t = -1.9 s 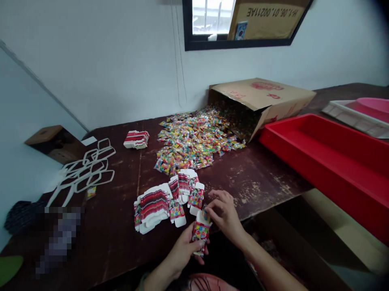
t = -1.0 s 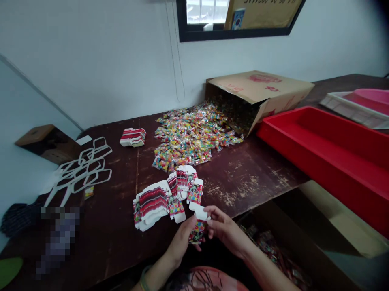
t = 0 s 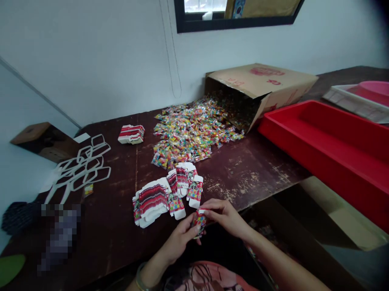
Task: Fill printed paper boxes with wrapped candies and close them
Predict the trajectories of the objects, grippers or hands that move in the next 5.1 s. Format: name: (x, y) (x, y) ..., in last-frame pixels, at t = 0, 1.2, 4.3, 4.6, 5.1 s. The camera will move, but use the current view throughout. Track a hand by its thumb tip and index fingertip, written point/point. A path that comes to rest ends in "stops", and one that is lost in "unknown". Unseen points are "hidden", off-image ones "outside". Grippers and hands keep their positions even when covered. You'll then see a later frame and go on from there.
colorful printed paper box: (195, 191) (197, 226) hidden (194, 215) (191, 219)
wrapped candy: hidden hidden (209, 165) (200, 201) hidden
right hand: (205, 215)/(197, 212) (200, 224)/(194, 215) (213, 167)/(211, 164) (205, 201)/(204, 197) (198, 210)/(194, 208)

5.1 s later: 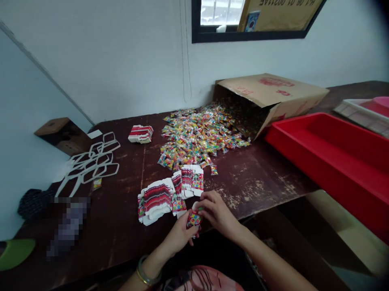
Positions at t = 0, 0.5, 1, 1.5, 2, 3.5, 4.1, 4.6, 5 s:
colorful printed paper box: (194, 220) (199, 226) (199, 227) (217, 238) hidden hidden hidden hidden hidden
colorful printed paper box: (198, 181) (198, 181) (198, 181) (198, 181) (198, 181) (203, 241) (199, 256) (199, 258) (194, 258)
left hand: (199, 228)/(199, 214) (201, 219)/(205, 219) (199, 216)/(206, 216) (206, 224)/(212, 221) (192, 216)/(198, 215) (198, 234)/(199, 230) (198, 238)/(205, 242) (201, 259)/(209, 240) (192, 257)/(198, 224)
right hand: (201, 211)/(198, 209) (211, 213)/(206, 211) (204, 218)/(197, 216) (220, 225)/(213, 223) (201, 196)/(196, 195) (205, 245)/(202, 235) (196, 229)/(202, 245) (203, 246)/(195, 249) (192, 254)/(182, 248)

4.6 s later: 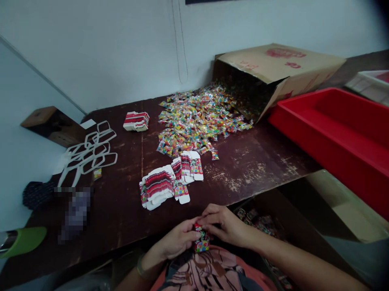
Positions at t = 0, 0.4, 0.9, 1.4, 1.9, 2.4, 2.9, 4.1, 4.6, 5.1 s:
colorful printed paper box: (201, 238) (196, 237) (183, 224) (199, 204) (197, 206) (197, 208) (197, 208) hidden hidden hidden
colorful printed paper box: hidden hidden hidden (196, 166) (196, 166) (196, 166) (196, 166) (197, 216) (201, 217) (195, 224)
wrapped candy: (215, 154) (215, 154) (212, 166) (207, 192) hidden hidden hidden hidden hidden hidden
left hand: (203, 237)/(211, 221) (194, 236)/(199, 206) (179, 232)/(184, 224) (205, 215)/(203, 199) (192, 194)/(202, 203) (197, 204)/(204, 199) (201, 206)/(206, 199) (205, 214)/(203, 208) (203, 208)/(199, 197) (194, 217)/(196, 204)
right hand: (205, 227)/(197, 229) (195, 233)/(185, 229) (214, 178)/(212, 166) (211, 189)/(209, 191) (205, 193)/(202, 189) (199, 200)/(195, 197) (202, 204)/(196, 198) (197, 210)/(197, 206) (207, 205)/(207, 203) (195, 218)/(194, 222)

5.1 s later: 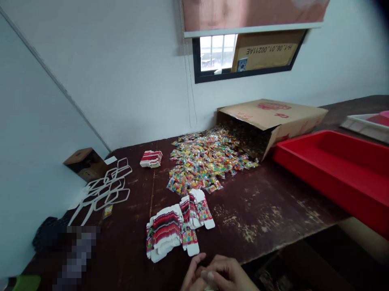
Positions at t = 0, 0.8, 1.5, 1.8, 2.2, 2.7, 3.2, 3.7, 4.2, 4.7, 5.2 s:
colorful printed paper box: (208, 285) outside (204, 248) (212, 258) (213, 263) (212, 256) hidden hidden hidden hidden hidden
colorful printed paper box: hidden hidden hidden hidden (205, 211) (205, 211) (205, 211) (204, 203) (206, 265) (217, 276) outside
wrapped candy: hidden (213, 187) (223, 258) (216, 238) hidden hidden hidden hidden hidden hidden hidden
left hand: (207, 275)/(208, 256) outside/(208, 269) (209, 254)/(204, 239) (218, 276)/(215, 250) (209, 249)/(220, 260) (218, 264)/(222, 253) (207, 247)/(211, 244) (202, 240)/(207, 239) (216, 263)/(214, 259) (218, 259)/(218, 258) (224, 289)/outside
right hand: (208, 276)/(207, 284) (219, 198)/(213, 190) (229, 254)/(225, 250) (216, 234)/(217, 235) (217, 255)/(212, 242) (218, 255)/(210, 249) (223, 248)/(216, 225) (213, 220)/(208, 216) (206, 251)/(205, 245) (220, 259)/(222, 254) (225, 283)/(224, 279)

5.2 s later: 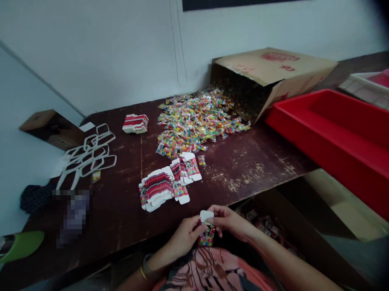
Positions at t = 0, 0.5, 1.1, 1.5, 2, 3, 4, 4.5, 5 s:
colorful printed paper box: (206, 232) (205, 233) (197, 236) (188, 200) (198, 209) (204, 211) hidden hidden hidden
colorful printed paper box: hidden hidden hidden (192, 168) (192, 168) (192, 168) (191, 165) (189, 191) (203, 219)
wrapped candy: (201, 161) (201, 161) (202, 159) (212, 203) (205, 200) hidden hidden hidden hidden
left hand: (208, 226)/(212, 228) (202, 222)/(210, 223) (190, 238)/(206, 228) (193, 208)/(192, 201) (203, 221)/(201, 203) (206, 210)/(209, 201) (188, 195)/(193, 192) (186, 186)/(194, 184) (210, 221)/(205, 211)
right hand: (210, 222)/(209, 219) (203, 218)/(200, 218) (203, 170)/(199, 160) (219, 215)/(211, 208) (207, 198)/(205, 198) (208, 207)/(201, 199) (198, 176)/(194, 175) (195, 203)/(193, 199) (202, 217)/(205, 214)

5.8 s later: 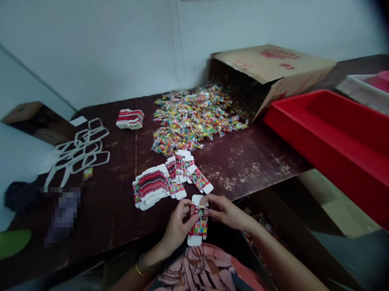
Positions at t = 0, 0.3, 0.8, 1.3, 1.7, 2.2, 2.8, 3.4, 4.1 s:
colorful printed paper box: (198, 220) (196, 227) (193, 235) (191, 237) (178, 237) (195, 200) (195, 209) (194, 202) hidden
wrapped candy: hidden hidden hidden hidden (199, 145) (203, 189) hidden hidden hidden
left hand: (200, 213)/(195, 209) (197, 225)/(193, 208) (193, 222)/(196, 204) (193, 230)/(192, 201) (162, 242)/(168, 239) (202, 209)/(200, 199) (193, 197)/(204, 204) (197, 206)/(203, 198) (194, 198)/(196, 196)
right hand: (204, 213)/(203, 210) (205, 213)/(205, 211) (195, 217)/(194, 228) (197, 233)/(189, 230) (202, 150)/(198, 146) (204, 192)/(206, 191) (200, 201)/(196, 192) (198, 196)/(194, 194) (207, 197)/(205, 177)

